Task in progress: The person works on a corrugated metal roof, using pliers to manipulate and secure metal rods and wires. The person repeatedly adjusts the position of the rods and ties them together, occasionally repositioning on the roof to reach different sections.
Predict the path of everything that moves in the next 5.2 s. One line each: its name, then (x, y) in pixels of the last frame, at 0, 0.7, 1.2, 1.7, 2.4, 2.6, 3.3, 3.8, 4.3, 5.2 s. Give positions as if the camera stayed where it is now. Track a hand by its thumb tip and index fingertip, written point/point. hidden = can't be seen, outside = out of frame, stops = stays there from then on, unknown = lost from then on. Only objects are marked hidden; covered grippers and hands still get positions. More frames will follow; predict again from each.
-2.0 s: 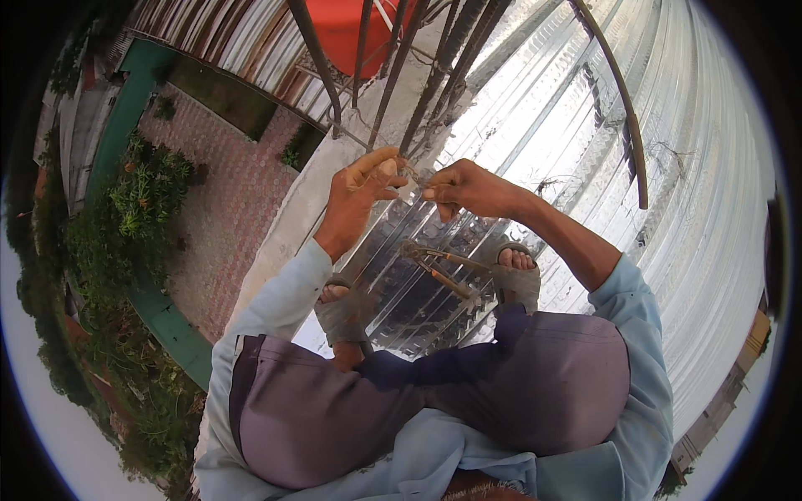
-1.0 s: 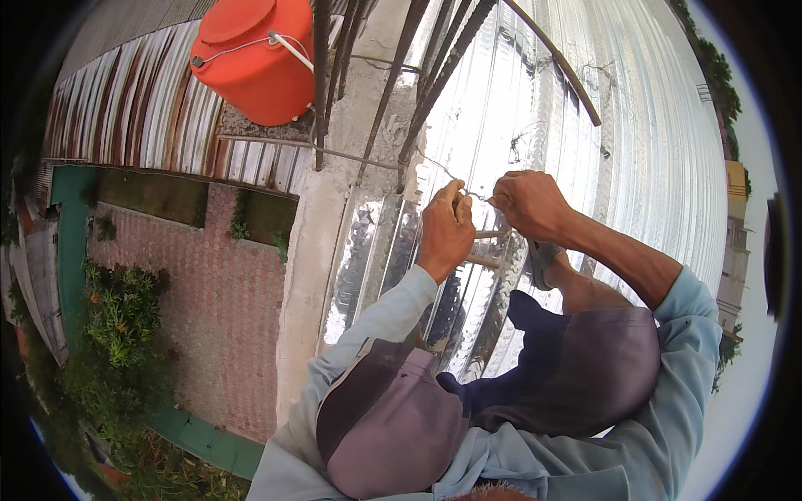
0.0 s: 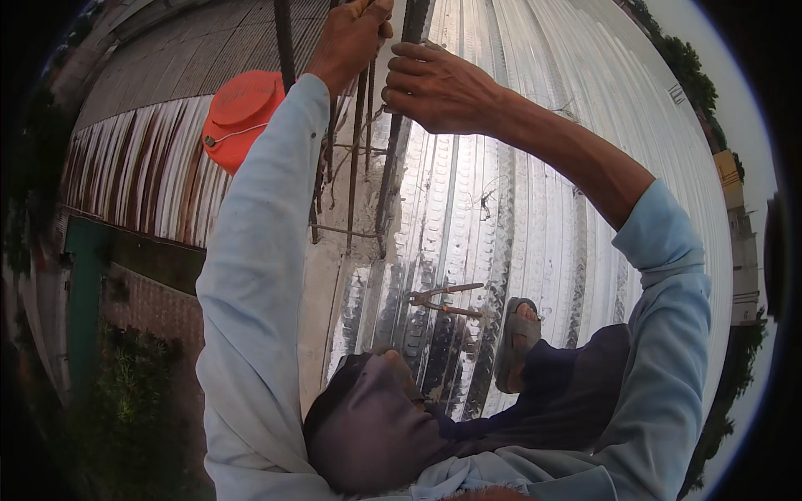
twisted wire loop: (348, 153) (348, 153) (348, 153) (348, 153) (319, 138) (327, 150) (317, 102) (347, 19) hidden hidden
thin steel rebar rod: (360, 113) (386, 22) (344, 114) (353, 134) (346, 156) (346, 156) (360, 80) (363, 75) (334, 169) (334, 169)
left hand: (389, 5)/(385, 33) (397, 10)/(399, 24) outside/(362, 26) outside/(370, 20) (378, 18)/(380, 27) (290, 41)/(308, 24) outside outside outside unknown
right hand: (398, 106)/(397, 98) (392, 116)/(385, 108) (390, 112)/(398, 103) (391, 112)/(398, 106) (343, 111)/(361, 110) (357, 114)/(368, 107) (358, 130)/(360, 106) outside (396, 2)/(406, 1) unknown

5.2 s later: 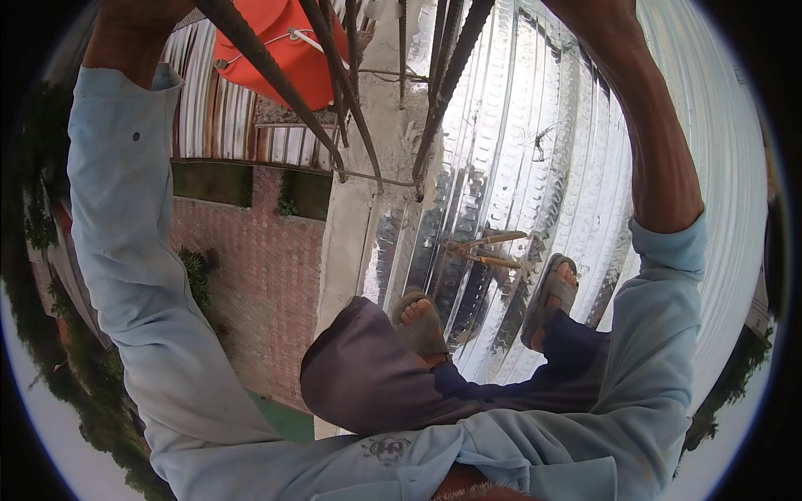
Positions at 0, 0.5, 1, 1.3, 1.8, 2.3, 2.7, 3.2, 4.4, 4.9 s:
thin tie wire: hidden hidden (675, 31) (370, 226) (375, 217) (379, 244) (380, 227) (396, 228) (367, 193) (372, 198)

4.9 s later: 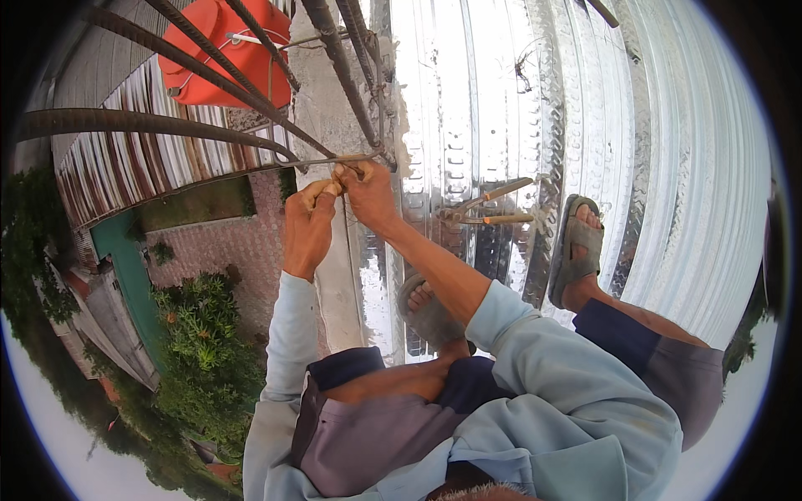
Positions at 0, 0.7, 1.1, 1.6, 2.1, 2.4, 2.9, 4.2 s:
thin tie wire: (338, 183) (341, 148) (335, 148) (332, 167) (330, 168) (325, 168) (327, 167) (331, 169)
left hand: (333, 187)/(341, 192) (309, 156)/(314, 130) (312, 149)/(330, 129) (324, 163)/(318, 160) (319, 166)/(317, 163) (310, 173)/(319, 161) (309, 179)/(318, 165) (330, 192)/(309, 170)
right hand: (341, 166)/(339, 170) (337, 154)/(337, 165) (334, 153)/(334, 164) (339, 174)/(337, 173) (335, 174)/(333, 171) (325, 173)/(323, 172) (329, 169)/(326, 181) (497, 221)/(476, 195)

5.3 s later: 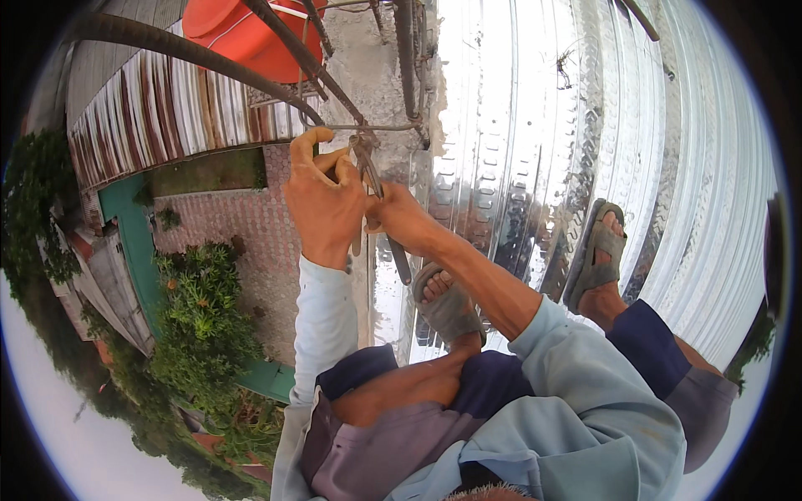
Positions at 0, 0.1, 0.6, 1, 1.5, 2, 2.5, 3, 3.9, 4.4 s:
long-handled pincer pliers: (373, 194) (373, 191) (376, 202) (381, 204) (391, 204) (394, 202) (390, 210) (390, 198) (387, 203) (402, 204)
left hand: (341, 160)/(326, 135) (343, 154)/(327, 130) (317, 145)/(316, 150) (391, 139)/(389, 158) (397, 152)/(393, 173) (394, 143)/(400, 168) (391, 149)/(395, 175) (407, 161)/(396, 177) (389, 142)/(392, 168) (396, 139)/(396, 161)
right hand: (357, 210)/(352, 202) (354, 203)/(350, 198) (348, 204)/(352, 204) (362, 218)/(368, 220) (394, 235)/(371, 236) (385, 237)/(404, 223) (397, 244)/(384, 243) (373, 240)/(379, 236) (381, 242)/(382, 244) (390, 241)/(400, 227)

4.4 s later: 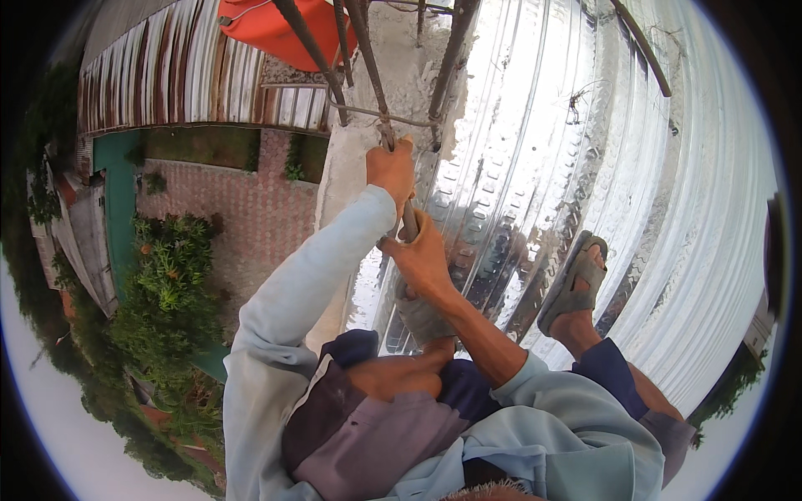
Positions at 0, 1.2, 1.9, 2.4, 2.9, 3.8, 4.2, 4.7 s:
long-handled pincer pliers: (403, 200) (439, 189) (503, 173) (509, 177) (516, 181) stops
thin steel rebar rod: (368, 55) (368, 55) (368, 55) hidden hidden outside outside (372, 0)
left hand: (409, 139)/(404, 160) (326, 43)/(326, 26) unknown
right hand: (384, 235)/(395, 225) (434, 240)/(432, 234) (512, 201)/(529, 201) (471, 142)/(479, 123) (383, 116)/(394, 111) (391, 112)/(393, 110) (382, 109)/(390, 108) (382, 110)/(388, 108)

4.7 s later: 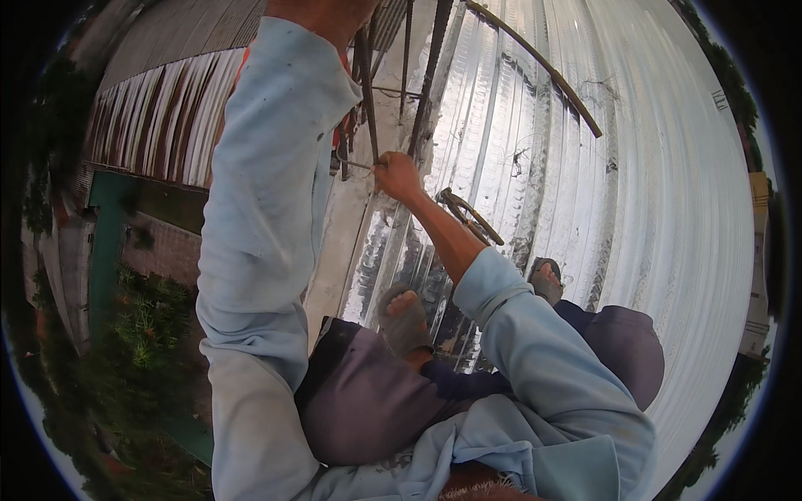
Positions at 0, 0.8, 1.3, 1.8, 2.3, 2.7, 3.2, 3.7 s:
thin steel rebar rod: (367, 88) (220, 81) (159, 106) (191, 106) (129, 79) stops
right hand: (370, 168)/(374, 169) (368, 174)/(373, 172) (363, 184)/(369, 167) (443, 168)/(445, 165) (481, 57)/(476, 58) (501, 79)/(498, 78) (652, 338)/(654, 344) (751, 339)/(746, 341)

